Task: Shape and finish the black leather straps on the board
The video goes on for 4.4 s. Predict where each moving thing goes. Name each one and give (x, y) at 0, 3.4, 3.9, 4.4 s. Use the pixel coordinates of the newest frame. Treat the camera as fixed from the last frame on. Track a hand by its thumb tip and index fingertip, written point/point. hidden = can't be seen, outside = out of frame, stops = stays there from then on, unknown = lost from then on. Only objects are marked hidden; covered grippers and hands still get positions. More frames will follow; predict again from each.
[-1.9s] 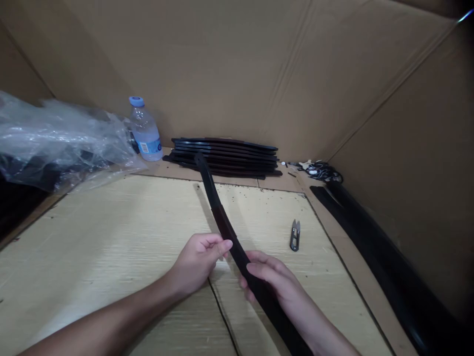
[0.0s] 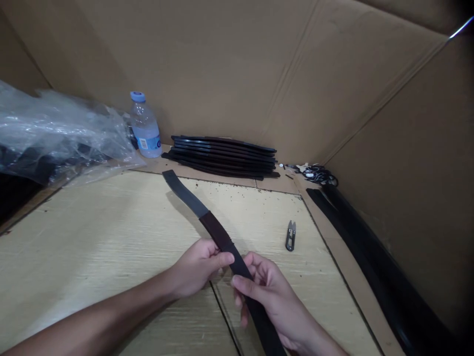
curved black strap with brown wrapping: (233, 257) (227, 257) (227, 261) (220, 255)
thin dark brown cord: (224, 316) hidden hidden outside
left hand: (235, 256)/(234, 268) (230, 258)/(216, 268) (235, 266)/(217, 273) (222, 248)/(209, 258)

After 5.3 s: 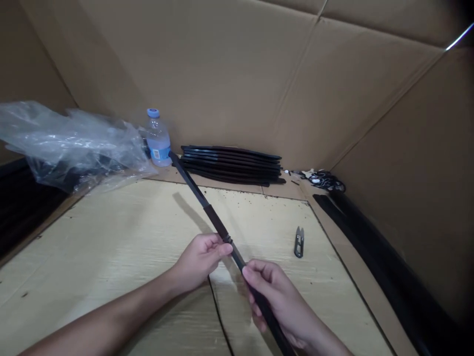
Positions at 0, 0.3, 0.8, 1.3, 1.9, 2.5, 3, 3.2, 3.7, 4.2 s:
left hand: (233, 246)/(228, 259) (226, 240)/(227, 258) (228, 244)/(222, 264) (232, 248)/(228, 261) (233, 250)/(225, 269) (234, 253)/(223, 274) (237, 255)/(233, 272) (236, 252)/(227, 272) (238, 260)/(230, 278) (241, 266)/(239, 279)
right hand: (244, 267)/(247, 281) (256, 261)/(256, 276) (245, 294)/(237, 282) (245, 272)/(236, 258) (251, 265)/(253, 277) (244, 279)/(250, 283) (240, 285)/(238, 278) (249, 264)/(246, 279) (243, 277)/(245, 281) (238, 286)/(237, 268)

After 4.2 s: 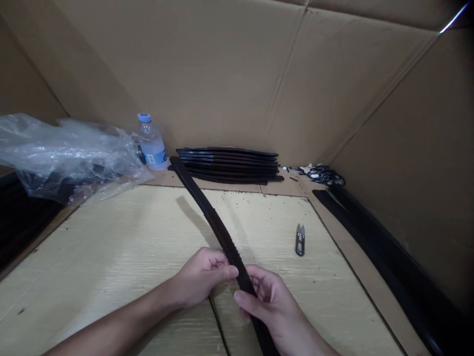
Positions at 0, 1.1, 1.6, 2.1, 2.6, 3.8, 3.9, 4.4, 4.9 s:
curved black strap with brown wrapping: (233, 256) (230, 257) (236, 262) (234, 257) (235, 261) (238, 263) (238, 264) (241, 267) (243, 270)
thin dark brown cord: (218, 324) (220, 325) (221, 324) (220, 328) (218, 332) (218, 341) (219, 341) (223, 342) (225, 348)
left hand: (240, 270)/(239, 283) (241, 277)/(245, 288) (239, 270)/(239, 287) (239, 270)/(237, 292) (242, 276)/(242, 293) (249, 278)/(250, 285) (250, 281)/(252, 286) (248, 276)/(252, 283) (248, 277)/(245, 290)
right hand: (236, 292)/(235, 272) (239, 288)/(239, 271) (247, 276)/(242, 275) (247, 280)/(248, 281) (238, 289)/(242, 280) (249, 264)/(250, 283) (249, 265)/(250, 288) (249, 263)/(247, 285) (251, 265)/(257, 286)

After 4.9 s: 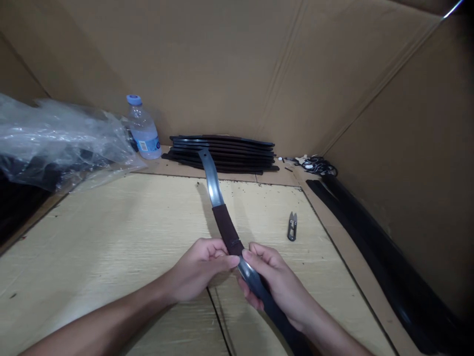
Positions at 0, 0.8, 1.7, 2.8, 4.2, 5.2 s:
curved black strap with brown wrapping: (237, 252) (236, 249) (236, 253) (234, 249) (249, 272) (246, 270)
thin dark brown cord: (218, 320) (219, 317) (220, 315) (218, 315) (224, 341) (226, 341)
left hand: (241, 259)/(238, 270) (235, 255)/(233, 264) (238, 260)/(244, 253) (238, 259)/(240, 261) (261, 307)/(264, 305) (264, 310)/(275, 289)
right hand: (244, 248)/(250, 267) (244, 249)/(246, 272) (232, 274)/(238, 272) (244, 252)/(243, 272) (249, 249)/(234, 260) (245, 251)/(231, 265)

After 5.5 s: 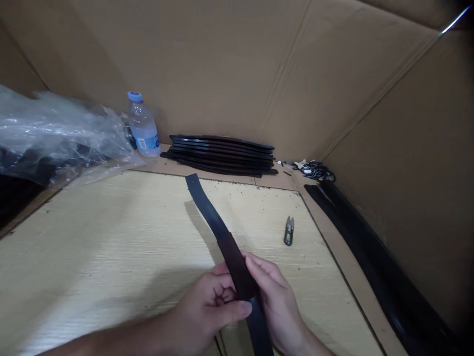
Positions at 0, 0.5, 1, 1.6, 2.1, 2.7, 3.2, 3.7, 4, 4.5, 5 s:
curved black strap with brown wrapping: (241, 274) (238, 269) (232, 258) (223, 254) (226, 249) (228, 249) (226, 256) (221, 248) (224, 250) (229, 253) (228, 256)
thin dark brown cord: (218, 346) (217, 339) (211, 323) (207, 321) (206, 318) (206, 321) stops
left hand: (256, 310)/(267, 297) (249, 295)/(258, 290) (230, 259)/(228, 267) (225, 253)/(221, 264) (224, 245)/(214, 261) (224, 247)/(217, 265) (226, 257)/(227, 268) (225, 256)/(221, 264) (228, 262)/(227, 269) (226, 250)/(225, 271) (227, 254)/(220, 275)
right hand: (248, 254)/(234, 253) (248, 251)/(233, 250) (246, 248)/(234, 268) (227, 275)/(236, 288) (234, 261)/(246, 279) (227, 274)/(233, 276) (226, 289)/(233, 280) (229, 275)/(225, 257) (216, 292)/(229, 274) (239, 263)/(234, 264) (226, 282)/(237, 270)

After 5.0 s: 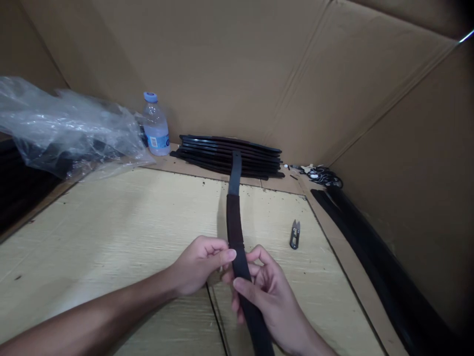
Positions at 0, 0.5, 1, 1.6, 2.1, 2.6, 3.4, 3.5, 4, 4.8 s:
curved black strap with brown wrapping: (238, 254) (236, 248) (238, 250) (235, 249) (232, 256) (236, 249) (236, 248) (236, 248) (232, 254) (234, 245)
left hand: (237, 253)/(229, 272) (237, 252)/(232, 266) (241, 263)/(234, 273) (237, 257)/(233, 270) (237, 257)/(239, 267) (234, 248)/(221, 266) (240, 261)/(234, 272) (240, 261)/(235, 273) (238, 257)/(236, 264) (238, 255)/(235, 264)
right hand: (237, 279)/(246, 269) (245, 262)/(238, 250) (235, 267)/(228, 271) (240, 264)/(238, 266) (236, 276)/(236, 257) (242, 263)/(239, 263) (227, 284)/(237, 264) (228, 281)/(242, 265) (237, 275)/(239, 255) (241, 267)/(238, 247)

